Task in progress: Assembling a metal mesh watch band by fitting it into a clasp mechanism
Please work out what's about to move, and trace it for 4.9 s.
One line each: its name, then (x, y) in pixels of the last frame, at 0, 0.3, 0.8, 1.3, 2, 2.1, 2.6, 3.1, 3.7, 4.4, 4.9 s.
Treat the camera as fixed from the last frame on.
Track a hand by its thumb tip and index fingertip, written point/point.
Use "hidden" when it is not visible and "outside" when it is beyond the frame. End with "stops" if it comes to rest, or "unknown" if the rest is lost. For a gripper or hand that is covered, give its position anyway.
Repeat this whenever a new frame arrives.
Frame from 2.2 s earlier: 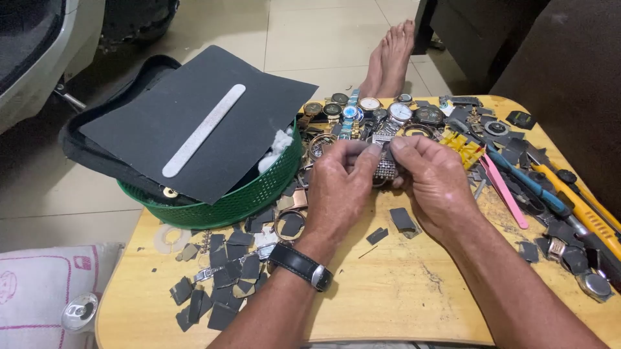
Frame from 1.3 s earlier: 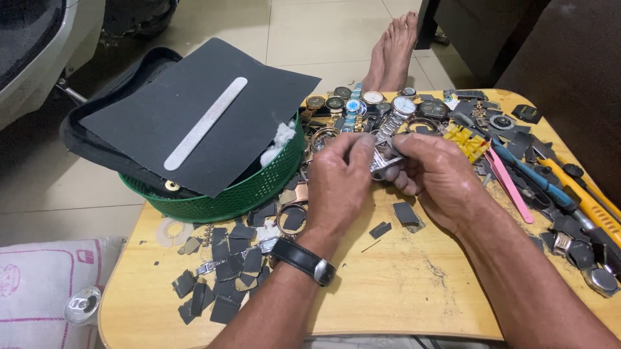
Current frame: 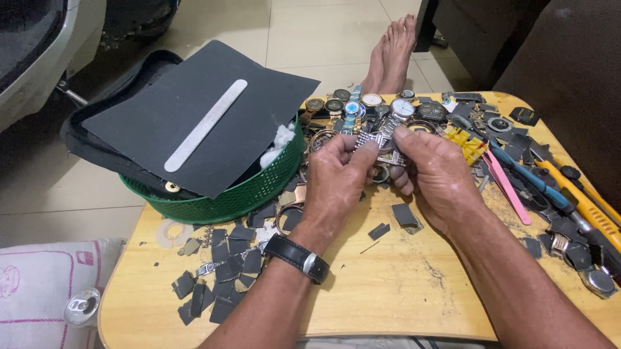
square silver studded watch case: (380, 150) (378, 157) (376, 160) (374, 157) (386, 165) (383, 166) (389, 168) (388, 163) (378, 162) stops
left hand: (372, 147)/(370, 147) (371, 148)/(374, 147) (356, 152)/(361, 134) (358, 148)/(363, 131) (369, 154)/(375, 136) (364, 152)/(370, 135) (374, 156)/(379, 136) (380, 162)/(382, 149) (375, 158)/(381, 157) (371, 156)/(380, 156) (366, 154)/(374, 152)
right hand: (401, 129)/(396, 150) (390, 139)/(383, 157) (382, 146)/(380, 153) (385, 145)/(387, 146) (390, 145)/(395, 139) (390, 147)/(394, 141) (394, 146)/(399, 140) (394, 143)/(396, 138) (386, 147)/(384, 145) stops

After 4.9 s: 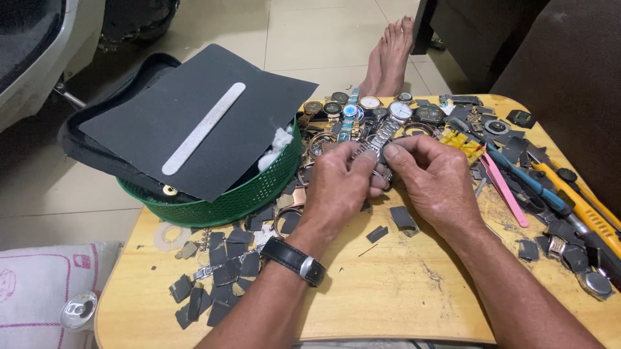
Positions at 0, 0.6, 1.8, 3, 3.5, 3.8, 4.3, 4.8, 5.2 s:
small dark sandpaper piece: (383, 155) (384, 156) (386, 157) (388, 157) (386, 158) (376, 165) (382, 162) (375, 168) (381, 163)
left hand: (364, 156)/(371, 155) (358, 152)/(367, 153) (358, 152)/(365, 155) (356, 152)/(366, 155) (351, 151)/(359, 150) (346, 150)/(354, 149) (349, 151)/(357, 151) (341, 149)/(348, 147) (343, 150)/(346, 146)
right hand: (386, 150)/(385, 149) (385, 151)/(385, 147) (390, 155)/(395, 149) (398, 161)/(398, 152) (398, 157)/(399, 152) (387, 165)/(390, 159) (391, 160)/(393, 155) (383, 168)/(388, 161) (388, 162)/(393, 157)

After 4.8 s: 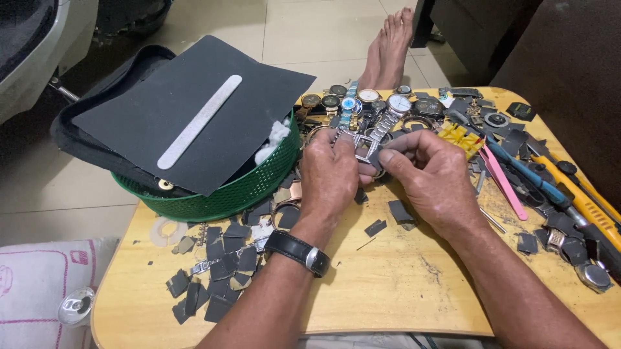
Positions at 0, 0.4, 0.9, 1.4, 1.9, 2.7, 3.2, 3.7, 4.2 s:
square silver studded watch case: (364, 148) (366, 150) (369, 155) (371, 157) (369, 157) (372, 160) (378, 164) (384, 165) (385, 166)
small dark sandpaper piece: (376, 159) (382, 154) (376, 158) (384, 152) (380, 156) (380, 158) (384, 151) (388, 149) (389, 148)
left hand: (342, 140)/(349, 138) (344, 140)/(347, 137) (349, 140)/(354, 140) (351, 141)/(357, 140) (348, 141)/(355, 138) (360, 141)/(356, 123) (366, 149)/(376, 155) (373, 152)/(388, 145) (371, 159)/(380, 133)
right hand: (384, 159)/(390, 152) (389, 153)/(394, 148) (382, 160)/(387, 152) (391, 154)/(393, 147) (388, 157)/(391, 151) (386, 155)/(388, 149) (390, 150)/(394, 147) (394, 148)/(398, 144) (398, 150)/(400, 148)

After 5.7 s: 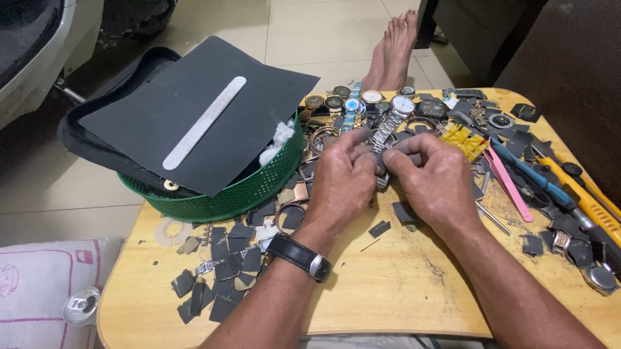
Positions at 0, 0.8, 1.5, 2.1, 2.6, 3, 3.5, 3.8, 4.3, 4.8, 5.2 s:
small dark sandpaper piece: (381, 158) (388, 153) (390, 152) (384, 154) (385, 155) (387, 152) (392, 148) (388, 149) stops
right hand: (389, 160)/(394, 156) (395, 154)/(399, 151) (396, 155)/(399, 153) (393, 156)/(396, 153) (394, 158)/(398, 154) (396, 152)/(398, 148) (402, 150)/(404, 145) (401, 150)/(403, 149) (397, 151)/(401, 150) stops

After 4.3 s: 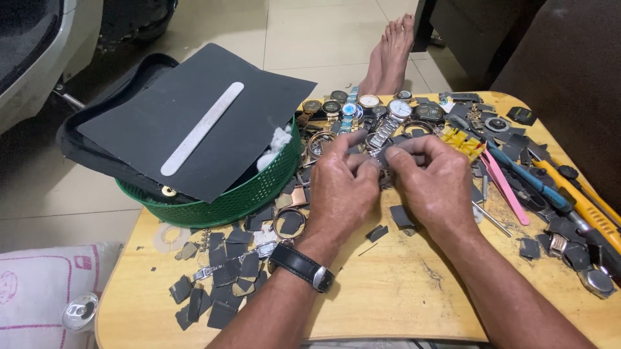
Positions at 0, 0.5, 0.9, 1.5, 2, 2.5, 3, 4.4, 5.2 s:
left hand: (368, 167)/(364, 135) (372, 166)/(365, 132) (372, 169)/(366, 131) (371, 172)/(373, 146) (365, 167)/(363, 139) (364, 164)/(362, 136) (365, 164)/(360, 136) stops

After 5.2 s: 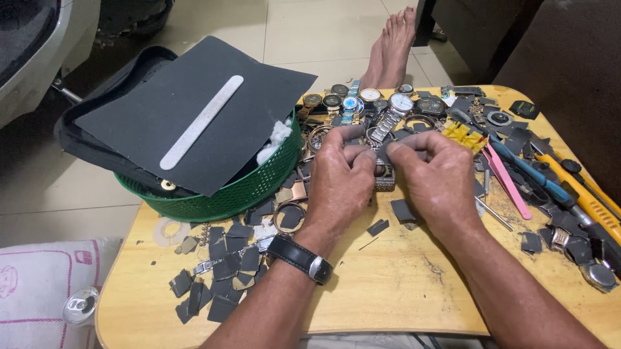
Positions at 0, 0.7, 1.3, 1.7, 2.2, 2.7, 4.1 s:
square silver studded watch case: (382, 171) (383, 168) (383, 170) (391, 155) (385, 164) (385, 165) (380, 162)
small dark sandpaper piece: (384, 152) (385, 152) (387, 150) (404, 145) (392, 146) (392, 146) (384, 154)
left hand: (365, 158)/(361, 127) (370, 158)/(373, 139) (368, 160)/(378, 141) (388, 167)/(383, 143) (375, 162)/(387, 142) (376, 164)/(386, 138) (373, 158)/(375, 135)
right hand: (395, 154)/(398, 151) (395, 151)/(399, 151) (397, 150)/(401, 147) (410, 138)/(418, 139) (395, 146)/(402, 145) (395, 146)/(399, 147) (393, 156)/(398, 154)

